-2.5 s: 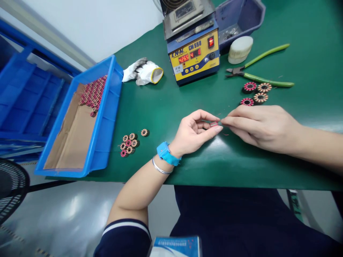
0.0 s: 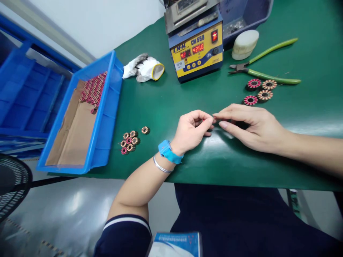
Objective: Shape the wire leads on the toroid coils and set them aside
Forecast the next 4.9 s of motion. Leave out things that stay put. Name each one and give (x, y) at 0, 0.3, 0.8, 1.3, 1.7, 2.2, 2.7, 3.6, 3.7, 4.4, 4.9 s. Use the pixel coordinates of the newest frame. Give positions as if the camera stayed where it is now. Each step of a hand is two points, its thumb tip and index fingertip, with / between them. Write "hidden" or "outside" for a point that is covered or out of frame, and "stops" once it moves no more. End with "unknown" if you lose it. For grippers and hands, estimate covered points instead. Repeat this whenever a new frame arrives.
red wire-wound toroid coil: (208, 124) (208, 124) (210, 128) (212, 133) (213, 137) (211, 137) (209, 137) hidden hidden hidden hidden
left hand: (224, 118)/(212, 122) (225, 118)/(212, 122) (228, 120)/(214, 124) (229, 128)/(218, 132) (224, 135)/(221, 142) (236, 135)/(220, 137) (223, 134)/(220, 141) (222, 132)/(218, 136) (225, 132)/(219, 135) (232, 132)/(219, 135) (230, 132)/(218, 135)
right hand: (222, 125)/(209, 121) (222, 126)/(210, 119) (222, 126)/(213, 122) (227, 128)/(219, 131) (224, 133)/(230, 138) (231, 134)/(223, 138) (222, 135)/(230, 141) (229, 133)/(224, 130) (231, 133)/(224, 135) (227, 134)/(224, 137) (224, 135)/(222, 131)

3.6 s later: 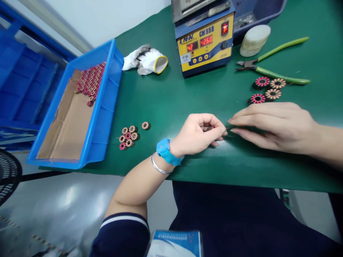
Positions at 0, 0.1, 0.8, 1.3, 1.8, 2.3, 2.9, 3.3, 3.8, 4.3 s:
red wire-wound toroid coil: hidden hidden hidden hidden hidden (220, 121) (221, 114) (218, 114) (221, 119) (223, 121)
left hand: (229, 130)/(224, 134) (232, 130)/(224, 133) (240, 130)/(225, 133) (237, 130)/(224, 133) (239, 123)/(224, 128) (236, 122)/(231, 113) (231, 118)/(226, 104) (228, 122)/(225, 103) (229, 126)/(227, 101) (229, 127)/(223, 97)
right hand: (236, 131)/(231, 128) (237, 131)/(230, 133) (233, 132)/(229, 135) (231, 133)/(228, 129) (243, 119)/(246, 124) (241, 119)/(245, 124) (250, 108)/(252, 111) (237, 119)/(241, 126) (234, 125)/(239, 132) (248, 109)/(251, 114)

